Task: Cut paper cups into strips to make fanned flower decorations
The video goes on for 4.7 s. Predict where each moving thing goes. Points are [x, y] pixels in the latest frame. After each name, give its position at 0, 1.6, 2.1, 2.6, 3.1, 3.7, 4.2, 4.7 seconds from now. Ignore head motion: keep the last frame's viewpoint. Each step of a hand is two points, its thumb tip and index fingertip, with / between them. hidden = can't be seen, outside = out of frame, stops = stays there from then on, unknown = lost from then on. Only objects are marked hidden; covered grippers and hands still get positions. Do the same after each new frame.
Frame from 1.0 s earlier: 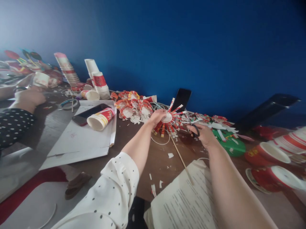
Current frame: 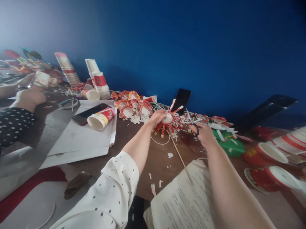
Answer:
red and white paper cup cut into fanned strips: [168, 119] [188, 122] [184, 121] [176, 115] [168, 110] stops
black-handled scissors: [193, 125] [209, 123] [205, 120] [189, 122] [187, 123] [188, 123] stops
left hand: [167, 117]/[168, 115] [183, 120]/[181, 127] [179, 111]/[183, 117] unknown
right hand: [188, 125]/[187, 125] [201, 117]/[206, 118] [195, 117]/[199, 115] [185, 121]/[185, 119] [181, 123]/[181, 120] [183, 121]/[183, 121] [183, 120]/[183, 127] [184, 120]/[184, 125]

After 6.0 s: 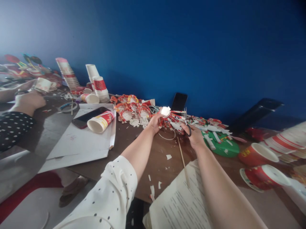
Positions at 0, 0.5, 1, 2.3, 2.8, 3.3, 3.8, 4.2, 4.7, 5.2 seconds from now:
red and white paper cup cut into fanned strips: [166, 113] [166, 114] [166, 114] [161, 112] [178, 123] [179, 126] [179, 127] stops
black-handled scissors: [186, 124] [186, 125] [186, 124] [190, 133] hidden hidden hidden hidden hidden hidden
left hand: [165, 115]/[167, 114] [165, 116]/[166, 115] [164, 115]/[166, 114] [161, 114]/[162, 113] [176, 125]/[175, 124] [179, 129]/[178, 126] [180, 124]/[177, 125] stops
right hand: [181, 123]/[182, 129] [181, 123]/[183, 130] [182, 122]/[183, 130] [189, 134]/[191, 132] [195, 117]/[184, 122] [183, 125]/[183, 124] [182, 124]/[182, 125] [185, 125]/[187, 123] [183, 124]/[185, 125] [181, 123]/[183, 125]

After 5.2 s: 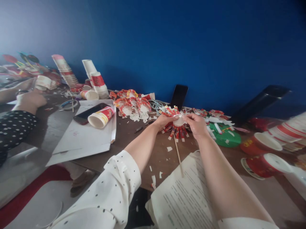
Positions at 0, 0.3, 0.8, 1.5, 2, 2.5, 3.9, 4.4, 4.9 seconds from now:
red and white paper cup cut into fanned strips: [178, 122] [177, 122] [177, 122] [176, 122] [176, 123] [176, 122] [176, 122] [180, 116] [181, 111]
left hand: [180, 117]/[178, 117] [180, 116]/[179, 116] [181, 116]/[179, 116] [178, 115]/[175, 115] [178, 117]/[175, 117] [178, 117]/[175, 117] [179, 117]/[177, 117] [180, 116]/[178, 116] [183, 117]/[184, 113]
right hand: [181, 115]/[183, 117] [181, 114]/[182, 117] [179, 115]/[181, 118] [178, 117]/[180, 119] [179, 117]/[179, 119] [181, 115]/[180, 119] [179, 115]/[180, 119] [187, 111]/[187, 114] unknown

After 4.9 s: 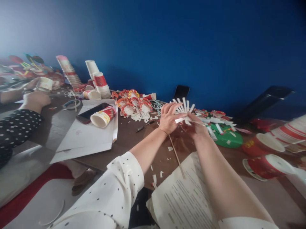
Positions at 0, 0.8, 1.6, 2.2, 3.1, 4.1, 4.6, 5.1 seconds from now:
red and white paper cup cut into fanned strips: [182, 111] [182, 110] [182, 111] [183, 112] [182, 114] [160, 113] [143, 108] [146, 108]
thin wooden stick: [176, 155] [176, 155] [176, 155] [176, 155] [176, 155] [177, 155] [181, 145] [180, 149]
left hand: [184, 117]/[185, 113] [180, 113]/[178, 113] [182, 112]/[178, 116] [183, 113]/[178, 116] [181, 112]/[178, 115] [160, 116]/[156, 116] [143, 110]/[143, 110] [146, 110]/[143, 110]

